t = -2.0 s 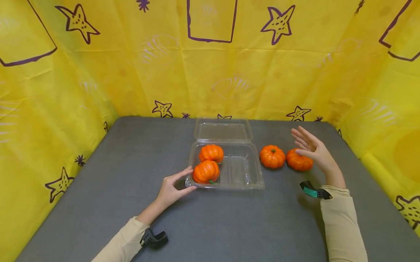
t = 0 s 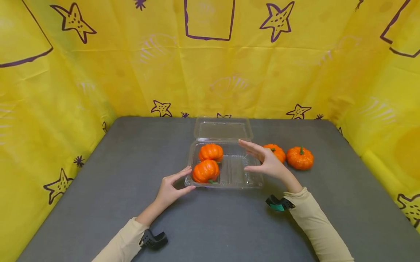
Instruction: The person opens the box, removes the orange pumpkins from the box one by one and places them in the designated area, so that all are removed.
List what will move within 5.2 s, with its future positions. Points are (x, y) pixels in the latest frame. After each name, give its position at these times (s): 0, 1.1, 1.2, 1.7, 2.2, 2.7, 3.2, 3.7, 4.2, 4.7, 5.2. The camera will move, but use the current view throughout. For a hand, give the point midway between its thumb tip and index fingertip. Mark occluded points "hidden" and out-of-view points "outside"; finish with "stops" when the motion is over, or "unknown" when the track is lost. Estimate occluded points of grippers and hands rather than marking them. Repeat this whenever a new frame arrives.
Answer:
right hand: (241, 156) (215, 158) (215, 159) (209, 167) (206, 172) (207, 172) (208, 171) (208, 171) (210, 168) (209, 167) (211, 165)

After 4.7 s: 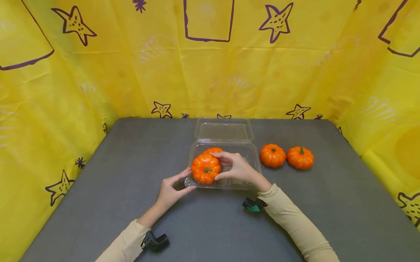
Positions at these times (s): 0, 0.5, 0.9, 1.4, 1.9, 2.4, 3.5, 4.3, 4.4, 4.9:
small orange pumpkin: (206, 169) (207, 167) (209, 164) (213, 157) (217, 151) (224, 145) (235, 149) (244, 160) (246, 162) (254, 166)
right hand: (211, 168) (213, 165) (214, 163) (219, 153) (224, 151) (231, 144) (240, 146) (250, 158) (252, 161) (262, 166)

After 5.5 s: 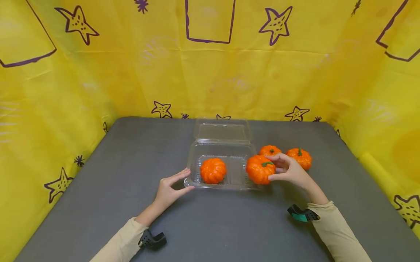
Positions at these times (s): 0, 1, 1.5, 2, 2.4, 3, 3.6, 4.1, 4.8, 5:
small orange pumpkin: (261, 170) (271, 171) (276, 173) (276, 177) stops
right hand: (269, 171) (279, 172) (282, 173) (280, 176) (280, 177) (281, 177) (283, 174) (284, 159) (261, 163) (255, 162)

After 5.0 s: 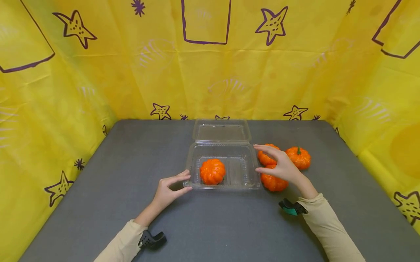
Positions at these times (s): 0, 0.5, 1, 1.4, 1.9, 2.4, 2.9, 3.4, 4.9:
right hand: (254, 161) (238, 154) (224, 157) (218, 165) (216, 175) (216, 175) (215, 171) (215, 169) (216, 167)

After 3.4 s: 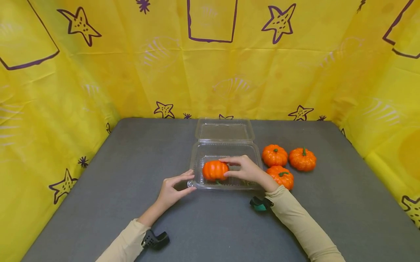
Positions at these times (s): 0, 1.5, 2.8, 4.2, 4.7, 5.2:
small orange pumpkin: (215, 171) (216, 168) (220, 164) (238, 151) (253, 155) (273, 156)
right hand: (219, 170) (220, 167) (223, 162) (246, 149) (261, 154) (283, 158)

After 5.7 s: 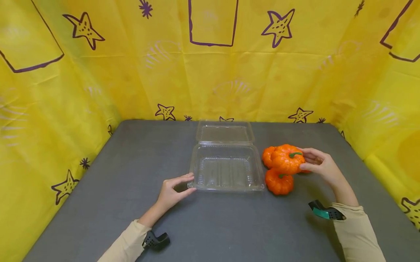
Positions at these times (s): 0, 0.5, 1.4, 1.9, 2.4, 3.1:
small orange pumpkin: (287, 159) (298, 163) (311, 172) (312, 177) (313, 184) (313, 184)
right hand: (298, 159) (309, 162) (322, 170) (322, 175) (323, 182) (323, 182)

